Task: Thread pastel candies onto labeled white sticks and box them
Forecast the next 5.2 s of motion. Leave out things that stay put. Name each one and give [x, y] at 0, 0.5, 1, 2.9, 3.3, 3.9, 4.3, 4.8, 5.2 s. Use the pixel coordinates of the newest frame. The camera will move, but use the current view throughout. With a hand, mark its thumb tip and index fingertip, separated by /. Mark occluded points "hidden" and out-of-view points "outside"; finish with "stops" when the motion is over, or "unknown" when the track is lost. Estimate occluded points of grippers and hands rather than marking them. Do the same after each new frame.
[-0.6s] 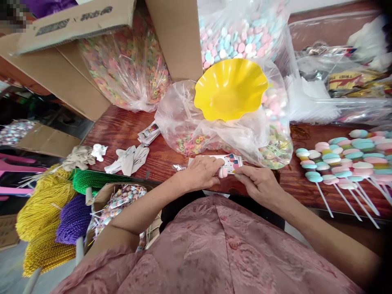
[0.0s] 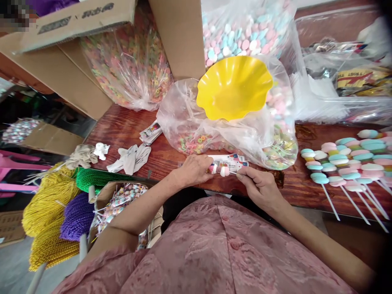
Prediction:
pastel candy skewer with pink end: [218, 170] [217, 174] [218, 177] [218, 170] [216, 166] [218, 176] [212, 183] [214, 191] [215, 197]
printed clear candy wrapper: [213, 169] [211, 174] [213, 177] [214, 172] [215, 169] [216, 182] [210, 186] [211, 192] [211, 197]
left hand: [211, 172]/[208, 168] [220, 188]/[215, 179] [223, 189]/[214, 184] [227, 165]/[225, 167] [222, 148]/[223, 150] [230, 163]/[231, 167] [231, 171]/[228, 176] [218, 178]/[221, 182] [235, 194]/[222, 199]
right hand: [239, 175]/[239, 181] [247, 177]/[241, 179] [246, 180]/[239, 184] [235, 155]/[215, 153] [221, 155]/[225, 144] [229, 158]/[225, 160] [233, 164]/[231, 159] [228, 176]/[229, 183] [239, 193]/[234, 195]

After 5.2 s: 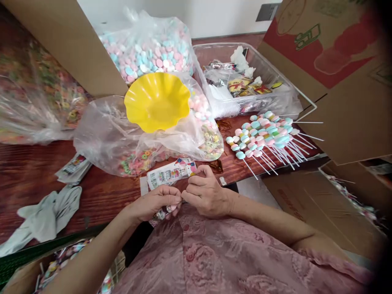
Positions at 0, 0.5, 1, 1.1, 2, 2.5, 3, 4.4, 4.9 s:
pastel candy skewer with pink end: [168, 211] [182, 196] [187, 195] [188, 195] [166, 190] [171, 191] hidden [180, 176] [166, 214]
printed clear candy wrapper: [164, 213] [174, 208] [185, 201] [187, 202] [165, 197] [170, 196] hidden [178, 171] [163, 217]
gold twist tie: hidden hidden [211, 161] [197, 173] [167, 172] [176, 173] hidden [185, 175] [181, 199]
left hand: [184, 199]/[175, 209] [189, 189]/[189, 198] [192, 185]/[194, 186] [191, 182]/[194, 182] [168, 175]/[170, 178] [174, 177]/[178, 182] [174, 179]/[179, 184] [186, 181]/[188, 193] [185, 216]/[182, 214]
right hand: [188, 195]/[186, 199] [242, 162]/[240, 166] [215, 159]/[215, 163] [203, 162]/[203, 168] [173, 175]/[167, 178] [182, 177]/[179, 179] [184, 180]/[166, 179] [183, 185]/[186, 185] [194, 208]/[187, 214]

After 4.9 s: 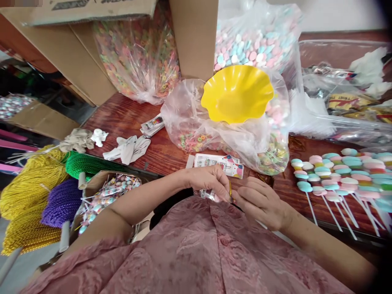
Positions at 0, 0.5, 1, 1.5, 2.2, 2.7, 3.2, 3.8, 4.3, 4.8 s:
pastel candy skewer with pink end: [212, 194] [211, 200] [228, 158] [206, 174] hidden hidden hidden hidden hidden hidden
printed clear candy wrapper: [209, 194] [206, 197] [227, 160] [206, 177] hidden hidden hidden hidden hidden hidden
gold twist tie: [230, 189] [231, 166] [231, 146] [206, 165] hidden hidden hidden hidden hidden hidden
pastel candy skewer with blue end: [301, 175] [301, 175] [301, 175] [301, 175] [301, 175] [301, 175] [308, 172] [269, 153] [252, 150] [290, 151]
printed clear candy wrapper: hidden hidden hidden hidden [217, 163] [217, 163] [223, 160] [220, 161] [255, 172] [269, 181]
gold twist tie: hidden hidden hidden hidden hidden hidden hidden [253, 139] [239, 138] [277, 138]
left hand: [233, 205]/[228, 202] [219, 214]/[213, 204] [230, 183]/[226, 182] [210, 177]/[218, 166] [137, 181]/[141, 175] [224, 168]/[227, 169] [222, 162]/[222, 168] [217, 165]/[218, 166] [249, 174]/[248, 174] [266, 178]/[267, 183]
right hand: [241, 204]/[230, 205] [228, 208]/[224, 208] [233, 155]/[228, 160] [210, 170]/[207, 173] [214, 190]/[208, 192] [302, 206]/[295, 202] [330, 202]/[326, 200] [281, 180]/[277, 184] [260, 175]/[258, 176] [299, 178]/[293, 182]

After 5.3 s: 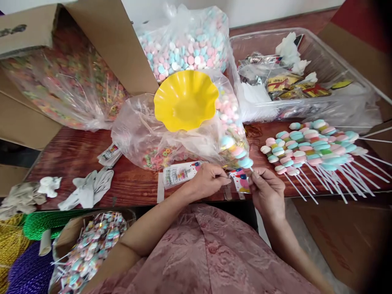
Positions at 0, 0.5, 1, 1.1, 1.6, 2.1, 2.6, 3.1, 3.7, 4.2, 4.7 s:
pastel candy skewer with blue end: [237, 152] [239, 148] [251, 153] [276, 145] [256, 152] [210, 172] [210, 172] [210, 171] [206, 177] [198, 182] [192, 182]
printed clear candy wrapper: [235, 180] [243, 181] [229, 166] [225, 174] [208, 183] [180, 172] [181, 172] [181, 174] [178, 176] [180, 182] [177, 181]
gold twist tie: [229, 138] [227, 140] [215, 156] [214, 159] hidden hidden hidden hidden hidden hidden hidden
left hand: [229, 181]/[227, 188] [233, 179]/[236, 183] [225, 170]/[227, 174] [223, 173]/[225, 177] [200, 183]/[202, 185] [177, 180]/[179, 182] [175, 178]/[176, 180] [176, 179]/[177, 183] [177, 180]/[174, 185] [178, 184]/[177, 188] [175, 188]/[176, 185]
right hand: [255, 174]/[254, 177] [252, 174]/[250, 177] [264, 178]/[263, 181] [276, 175]/[277, 179] [266, 178]/[265, 181] [233, 190]/[232, 191] [231, 188]/[230, 188] [231, 189]/[230, 189] [229, 191]/[228, 193] [226, 188]/[221, 187] [222, 189]/[217, 190]

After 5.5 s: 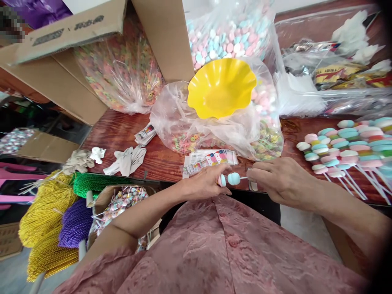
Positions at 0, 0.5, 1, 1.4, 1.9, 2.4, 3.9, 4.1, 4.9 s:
pastel candy skewer with blue end: [221, 180] [219, 178] [217, 179] [224, 166] [228, 148] [207, 145] [200, 147] [197, 143] [194, 136]
printed clear candy wrapper: [217, 180] [214, 180] [211, 180] [208, 157] [203, 120] [170, 119] [182, 130] [181, 131] [186, 131]
left hand: [230, 193]/[234, 176] [224, 191]/[234, 151] [226, 194]/[229, 158] [219, 168]/[238, 146] [200, 154]/[191, 135] [186, 114]/[188, 128] [191, 124]/[195, 136] [197, 130]/[198, 137] [180, 138]/[196, 130]
right hand: [262, 176]/[255, 182] [250, 172]/[245, 172] [252, 177]/[250, 182] [251, 170]/[251, 179] [249, 164]/[245, 170] [231, 161]/[225, 157] [214, 157]/[220, 171] [211, 154]/[214, 166] [223, 153]/[219, 157]

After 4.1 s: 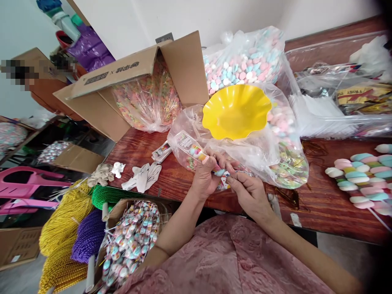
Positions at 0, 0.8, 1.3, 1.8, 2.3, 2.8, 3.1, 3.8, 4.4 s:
pastel candy skewer with blue end: [213, 166] [210, 159] [212, 168] [214, 169] [208, 163] [206, 167] [207, 173] [214, 188] [235, 199]
printed clear candy wrapper: [199, 155] [205, 157] [209, 167] [210, 167] [205, 161] [203, 167] [204, 173] [213, 192] [237, 203]
left hand: [216, 158]/[215, 162] [200, 165]/[214, 154] [196, 143]/[200, 155] [202, 144]/[206, 159] [224, 159]/[220, 173] [216, 161]/[218, 170] [237, 184]/[246, 181] [219, 170]/[217, 171] [231, 184]/[235, 178]
right hand: [228, 179]/[232, 192] [241, 179]/[237, 183] [237, 181]/[238, 190] [236, 183]/[232, 187] [228, 180]/[224, 185] [228, 187]/[222, 182] [234, 177]/[229, 179] [233, 167]/[226, 148] [235, 182]/[232, 184]

